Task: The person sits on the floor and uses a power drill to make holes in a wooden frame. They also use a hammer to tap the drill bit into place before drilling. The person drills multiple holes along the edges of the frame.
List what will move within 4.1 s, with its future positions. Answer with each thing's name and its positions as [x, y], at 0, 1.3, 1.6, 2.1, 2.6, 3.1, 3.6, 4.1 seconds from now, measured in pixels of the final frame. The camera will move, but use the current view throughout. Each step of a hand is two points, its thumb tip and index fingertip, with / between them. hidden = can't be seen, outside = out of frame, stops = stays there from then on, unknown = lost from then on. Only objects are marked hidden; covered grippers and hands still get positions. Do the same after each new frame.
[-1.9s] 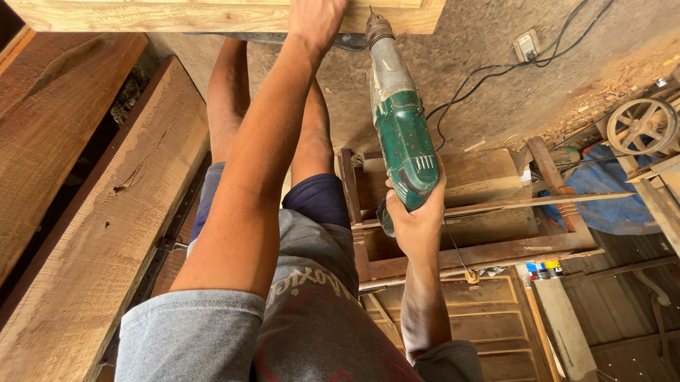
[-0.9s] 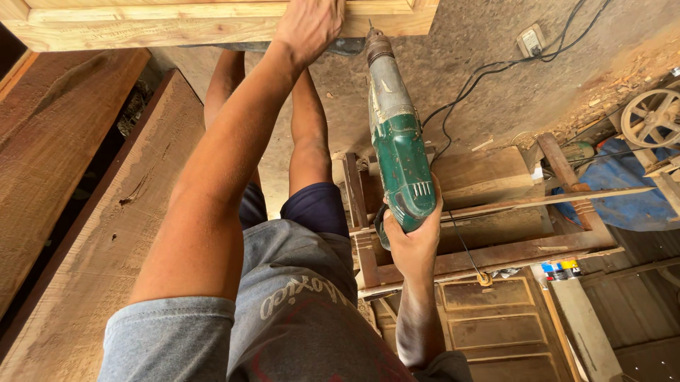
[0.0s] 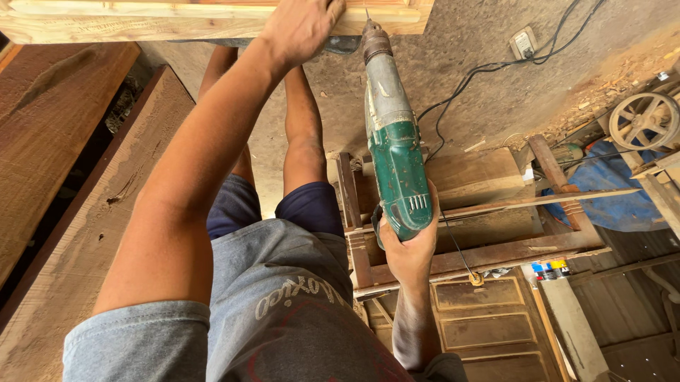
green and silver power drill: [395, 149] [414, 161] [429, 164] [426, 170] [431, 171] [430, 168] [420, 168] [416, 160]
light wooden framed door panel: [212, 17] outside outside outside outside outside outside outside
left hand: [335, 6]/outside [337, 27]/[343, 10] [347, 19]/[346, 2] [357, 15]/outside [356, 13]/[340, 7] [344, 17]/[345, 2] [325, 8]/outside [330, 13]/[339, 1]
right hand: [385, 216]/[422, 180] [393, 231]/[413, 210] [396, 236]/[420, 208] [398, 242]/[424, 213] [401, 243]/[427, 215] [405, 238]/[427, 215] [401, 237]/[423, 214] [401, 229]/[432, 199]

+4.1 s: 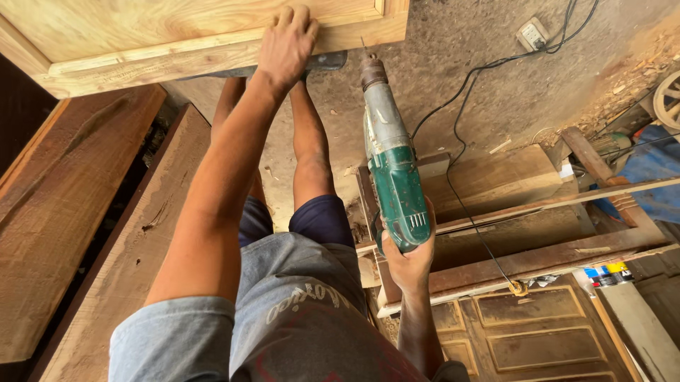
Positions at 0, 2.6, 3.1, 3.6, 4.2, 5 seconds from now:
green and silver power drill: [393, 161] [334, 108] [335, 105] [336, 104] [337, 105] [336, 98]
right hand: [386, 232]/[414, 198] [336, 176]/[368, 131] [336, 174]/[370, 131] [338, 171]/[369, 128] [338, 170]/[370, 128] [337, 163]/[367, 123]

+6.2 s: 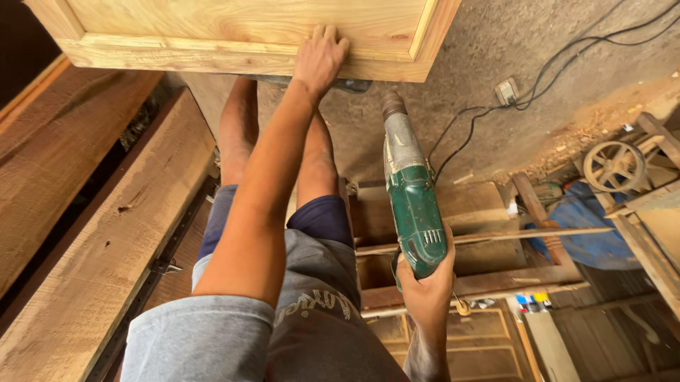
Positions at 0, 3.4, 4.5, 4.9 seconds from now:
green and silver power drill: [411, 187] [278, 124] [269, 117] [271, 116]
light wooden framed door panel: [244, 27] hidden [273, 21] [274, 21]
right hand: [403, 254]/[441, 221] [276, 191]/[309, 156] [269, 184]/[299, 147] [270, 182]/[300, 145]

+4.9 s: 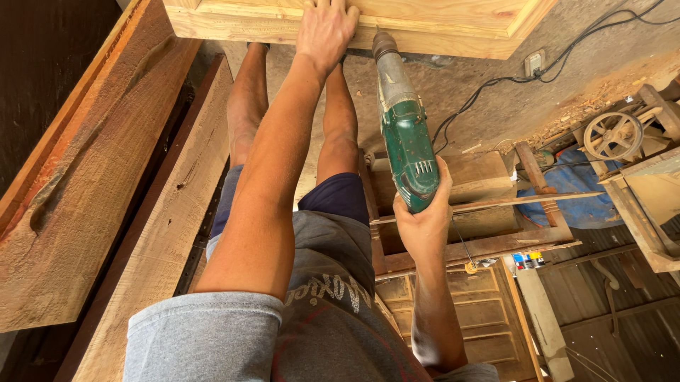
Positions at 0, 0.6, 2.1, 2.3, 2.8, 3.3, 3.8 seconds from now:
light wooden framed door panel: [367, 17] [365, 15] [363, 5] [366, 4] outside outside outside

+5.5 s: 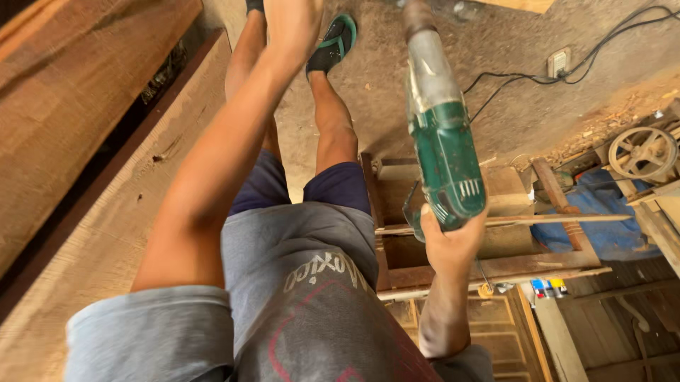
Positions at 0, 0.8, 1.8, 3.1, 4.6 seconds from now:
green and silver power drill: [440, 125] [331, 118] [385, 135] [329, 100] [322, 92]
light wooden framed door panel: [515, 4] [515, 4] outside outside outside
left hand: [321, 8]/[311, 7] [323, 130]/[343, 111] [240, 37]/[236, 21] [285, 6]/outside [291, 2]/outside
right hand: [427, 210]/[469, 178] [343, 199]/[382, 151] [385, 207]/[419, 162] [337, 177]/[366, 128] [331, 168]/[357, 118]

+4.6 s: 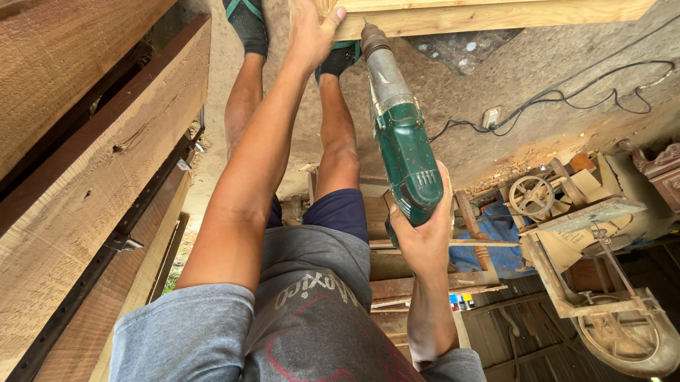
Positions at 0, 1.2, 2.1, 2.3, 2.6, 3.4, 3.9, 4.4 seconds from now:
green and silver power drill: [402, 127] [397, 116] [384, 107] [386, 104] [381, 101] [383, 97] [378, 95] [378, 89]
light wooden framed door panel: [467, 13] [471, 7] outside outside outside outside outside outside
right hand: [395, 206]/[436, 162] [392, 195]/[433, 149] [386, 182]/[421, 131] [387, 182]/[423, 130] [384, 180]/[418, 127] [386, 173]/[419, 122] [380, 171]/[413, 120] [383, 166]/[415, 113]

